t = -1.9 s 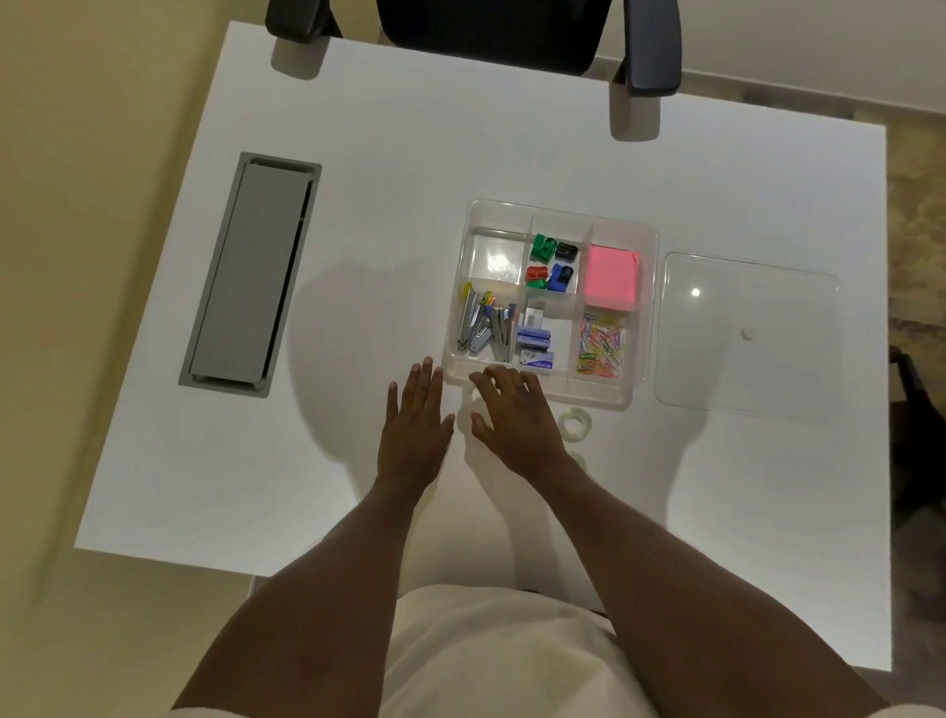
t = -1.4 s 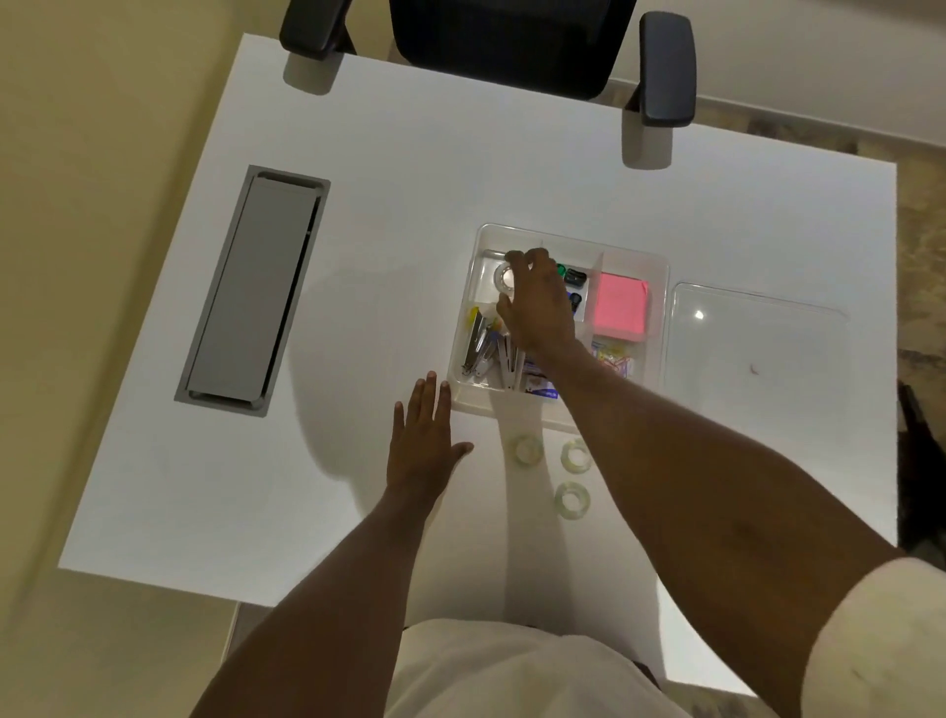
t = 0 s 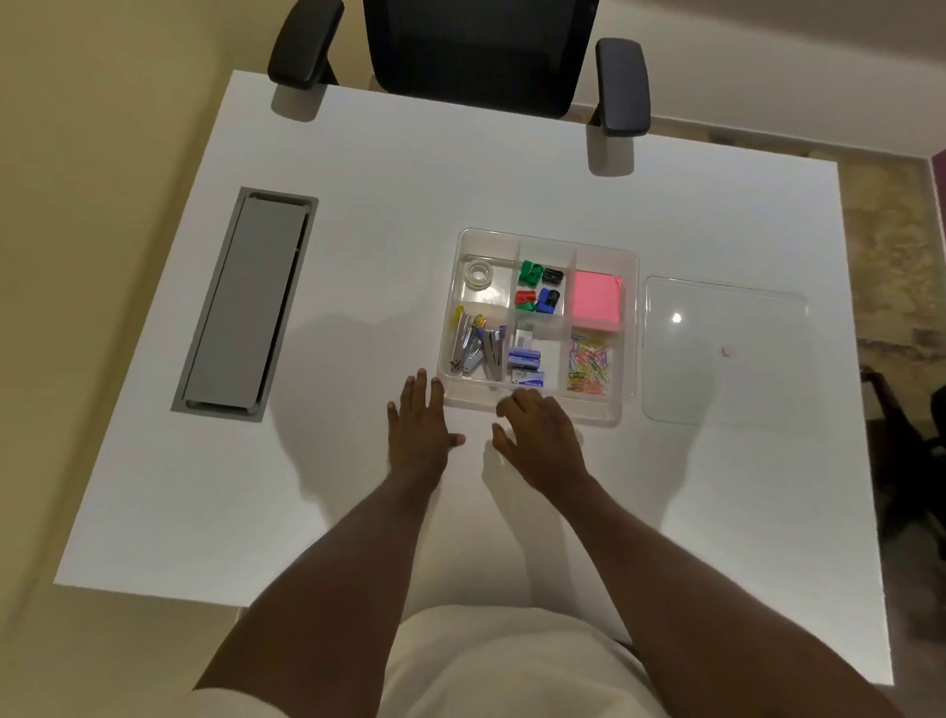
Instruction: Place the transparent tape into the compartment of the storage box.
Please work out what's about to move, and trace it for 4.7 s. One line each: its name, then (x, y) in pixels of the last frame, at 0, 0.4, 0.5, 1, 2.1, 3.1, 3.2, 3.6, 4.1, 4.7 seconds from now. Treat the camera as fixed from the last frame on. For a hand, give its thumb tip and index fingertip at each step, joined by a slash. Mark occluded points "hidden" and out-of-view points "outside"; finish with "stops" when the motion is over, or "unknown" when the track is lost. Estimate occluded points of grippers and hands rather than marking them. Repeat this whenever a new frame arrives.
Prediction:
transparent tape roll: hidden (514, 444) (513, 443) (495, 364) (498, 286) (473, 288) stops
transparent tape roll: (573, 439) (573, 439) (573, 439) (573, 439) (573, 439) (571, 444) (570, 445) (533, 432) (501, 277) (500, 277)
left hand: (465, 435)/(433, 376) (464, 435)/(434, 377) (465, 435)/(434, 378) (465, 434)/(434, 377) (482, 445)/(454, 385) (462, 436)/(433, 381) stops
right hand: (498, 436)/(504, 416) (511, 468)/(514, 427) (515, 465)/(513, 432) (483, 378)/(490, 341) (510, 289)/(515, 270) (556, 456)/(577, 426) (554, 455)/(572, 424) (522, 447)/(532, 410) (500, 300)/(502, 266) (508, 275)/(496, 257)

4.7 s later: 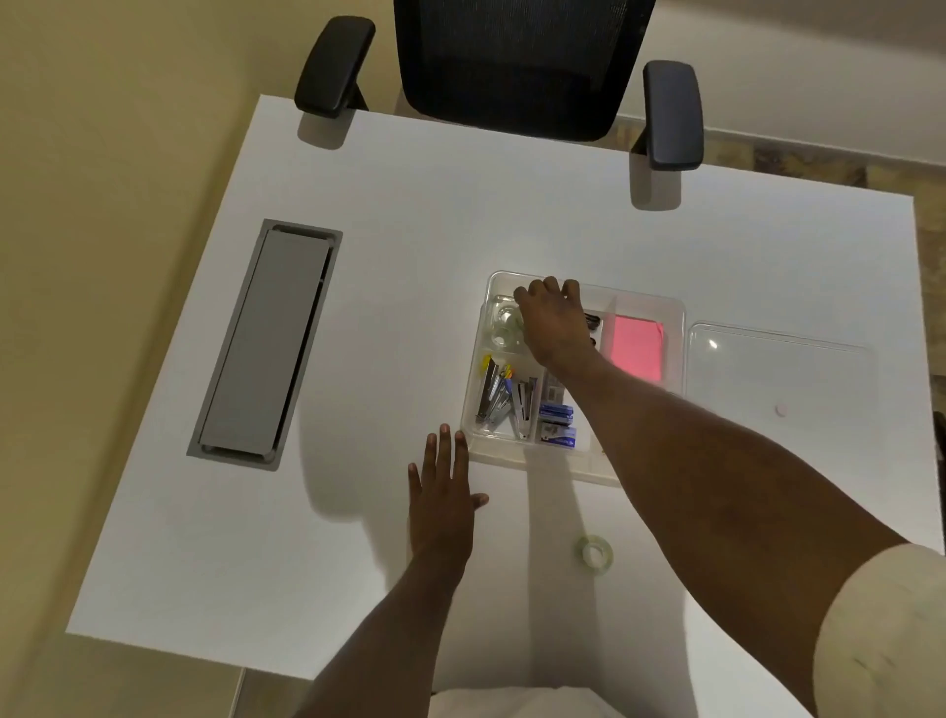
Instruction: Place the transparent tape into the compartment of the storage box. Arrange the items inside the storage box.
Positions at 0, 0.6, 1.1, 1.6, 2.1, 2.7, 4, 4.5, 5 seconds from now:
transparent tape roll: (593, 554) (593, 554) (594, 557) (595, 560) (568, 469) (526, 338) stops
left hand: (487, 492)/(456, 432) (487, 493)/(457, 432) (485, 496)/(459, 434) (486, 495)/(460, 434) (487, 495)/(459, 433) (487, 494)/(459, 432) (487, 494)/(457, 432) (440, 461)/(436, 423) (504, 358)/(503, 326)
right hand: (541, 323)/(528, 302) (547, 411)/(540, 390) (582, 523)/(585, 502) (591, 579)/(600, 538) (559, 483)/(575, 442) (519, 340)/(538, 310) (570, 432)/(576, 400) (615, 453)/(626, 417) (583, 383)/(585, 352)

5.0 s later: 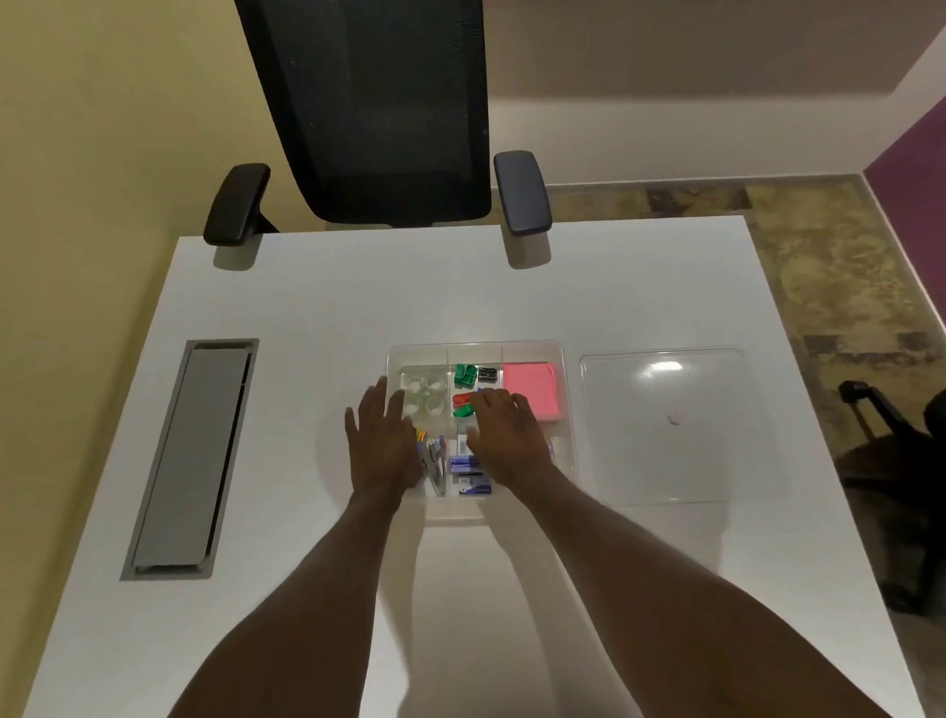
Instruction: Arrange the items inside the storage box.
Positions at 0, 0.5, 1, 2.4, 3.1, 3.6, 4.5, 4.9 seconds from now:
left hand: (403, 423)/(399, 395) (408, 394)/(404, 383) (414, 387)/(409, 391) (405, 405)/(409, 404) (419, 403)/(417, 407) (425, 387)/(412, 377) (422, 397)/(403, 372) (430, 458)/(421, 433)
right hand: (476, 432)/(475, 403) (432, 398)/(435, 389) (434, 396)/(436, 386) (435, 412)/(442, 406) (444, 423)/(448, 408) (448, 435)/(447, 401) (458, 434)/(446, 405) (485, 474)/(479, 444)

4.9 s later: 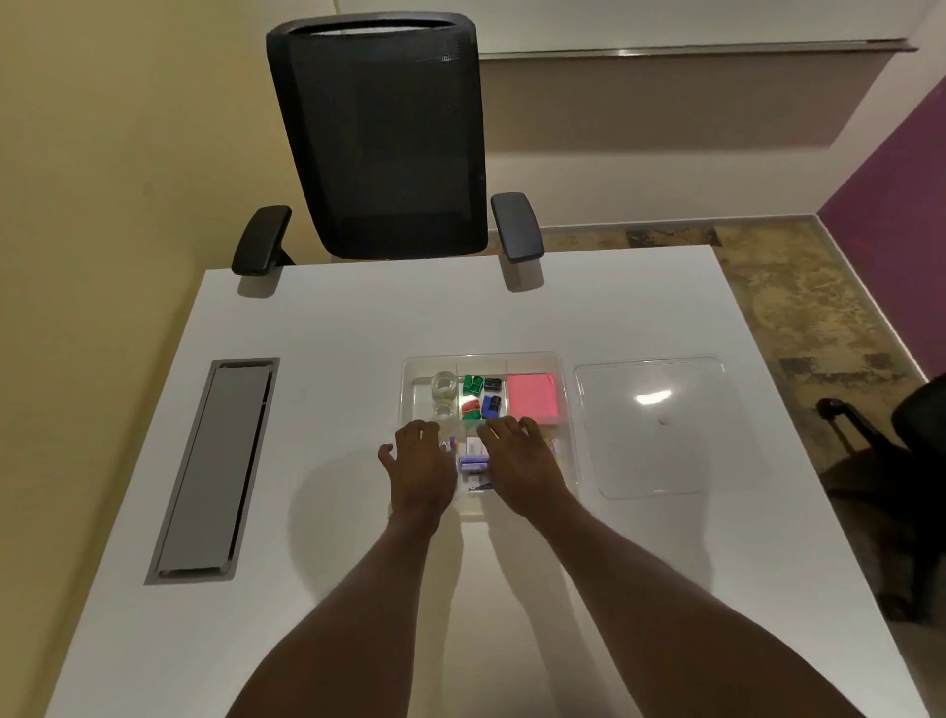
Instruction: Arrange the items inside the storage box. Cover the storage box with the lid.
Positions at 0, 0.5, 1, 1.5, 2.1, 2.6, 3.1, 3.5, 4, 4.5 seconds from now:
clear plastic lid: (662, 423) (662, 423) (662, 423) (660, 422) (679, 413) (633, 362) (518, 353) (494, 381) (493, 415) (484, 426)
left hand: (444, 452)/(435, 431) (533, 489)/(528, 462) (612, 462)/(607, 441) (619, 431)/(596, 417) (612, 410)/(597, 393) (538, 369)/(541, 361) (410, 362)/(406, 354) (371, 373)/(376, 373) (403, 422)/(395, 419) (401, 418)/(394, 417)
right hand: (495, 465)/(489, 438) (594, 504)/(586, 475) (704, 460)/(703, 440) (728, 410)/(743, 396) (774, 411)/(773, 405) (752, 363)/(739, 357) (652, 364)/(640, 350) (614, 351)/(627, 349) (585, 405)/(598, 396) (570, 414)/(574, 415)

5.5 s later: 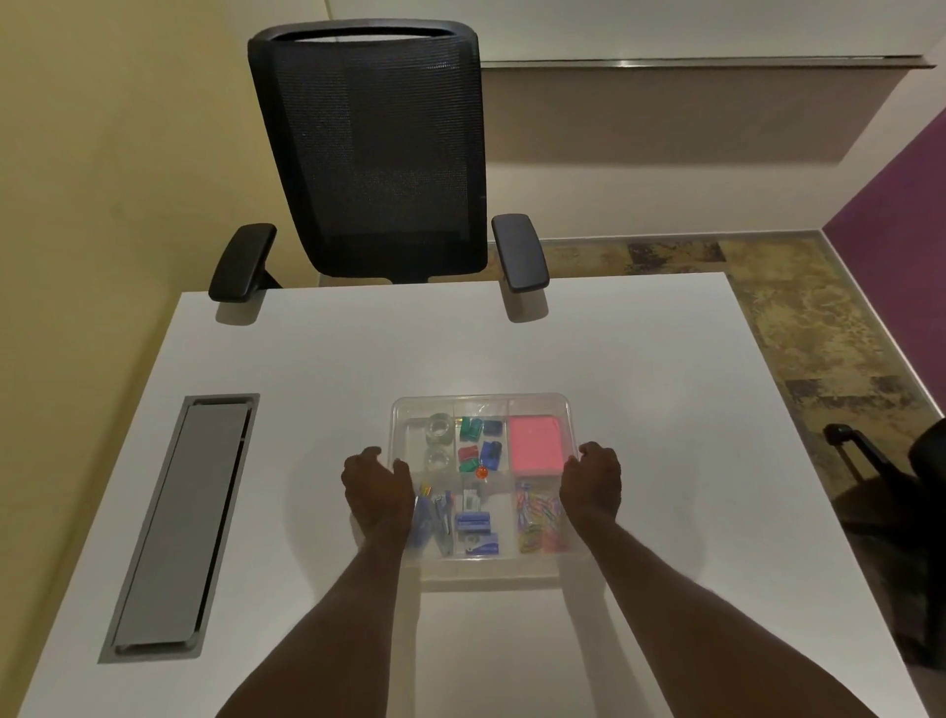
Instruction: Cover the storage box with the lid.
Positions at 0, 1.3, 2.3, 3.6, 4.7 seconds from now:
left hand: (399, 466)/(383, 458) (475, 433)/(445, 390) (428, 491)/(404, 461) (431, 496)/(402, 462) (484, 562)/(470, 505)
right hand: (576, 458)/(581, 456) (521, 440)/(552, 395) (522, 448)/(550, 399) (533, 496)/(550, 457) (489, 568)/(499, 512)

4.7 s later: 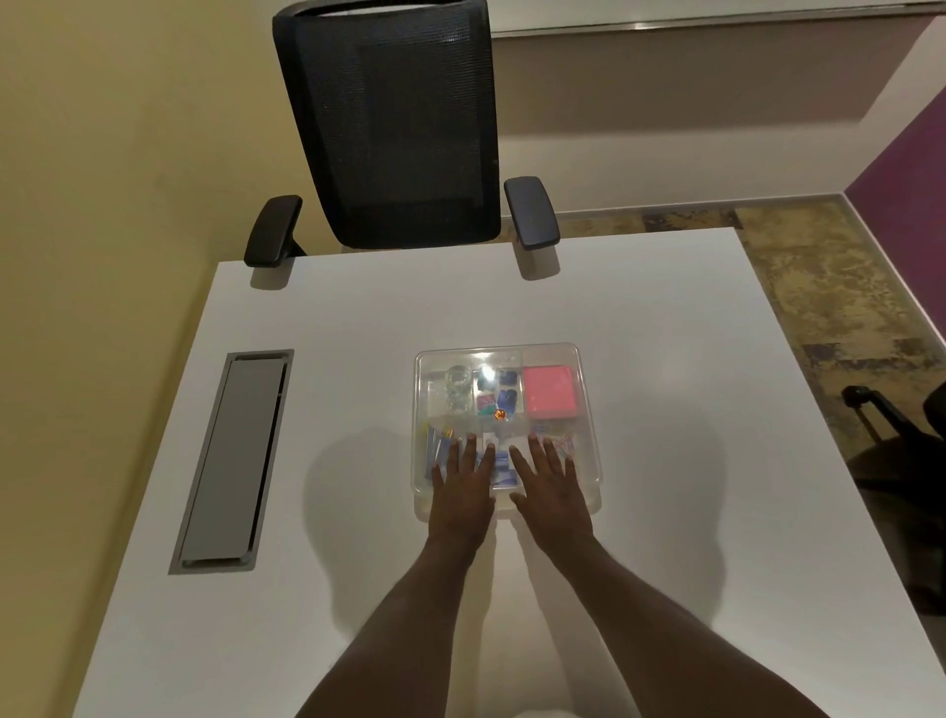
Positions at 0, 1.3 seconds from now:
clear plastic lid: (500, 416) (502, 364)
clear compartment storage box: (503, 429) (505, 379)
left hand: (502, 486)/(488, 437) (494, 432)/(488, 388)
right hand: (506, 491)/(515, 443) (515, 439)/(524, 398)

